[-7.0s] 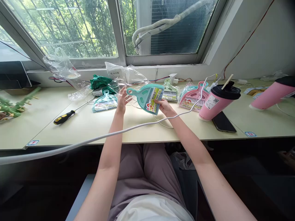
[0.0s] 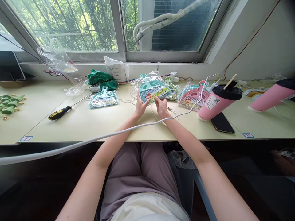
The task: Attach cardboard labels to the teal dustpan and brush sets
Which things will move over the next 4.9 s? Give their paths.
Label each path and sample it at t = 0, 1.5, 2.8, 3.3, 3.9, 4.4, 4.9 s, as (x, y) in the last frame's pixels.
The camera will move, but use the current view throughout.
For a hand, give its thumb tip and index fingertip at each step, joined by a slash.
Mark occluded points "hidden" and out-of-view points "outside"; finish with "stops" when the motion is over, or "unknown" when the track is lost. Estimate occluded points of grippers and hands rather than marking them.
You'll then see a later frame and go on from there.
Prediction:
teal dustpan and brush set with cardboard label in clear wrap: (153, 89) (160, 87) (129, 110) (126, 118) (157, 83) (162, 85) (164, 82)
right hand: (154, 96)/(157, 93) (164, 91)/(166, 94) (140, 113)/(138, 105) (139, 119)/(134, 111) (158, 92)/(162, 87) (163, 91)/(167, 88) (165, 91)/(169, 86)

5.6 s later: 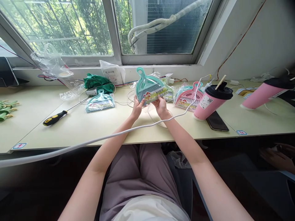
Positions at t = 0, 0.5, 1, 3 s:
right hand: (157, 95)/(156, 93) (153, 98)/(153, 96) (154, 99)/(151, 103) (147, 99)/(149, 103)

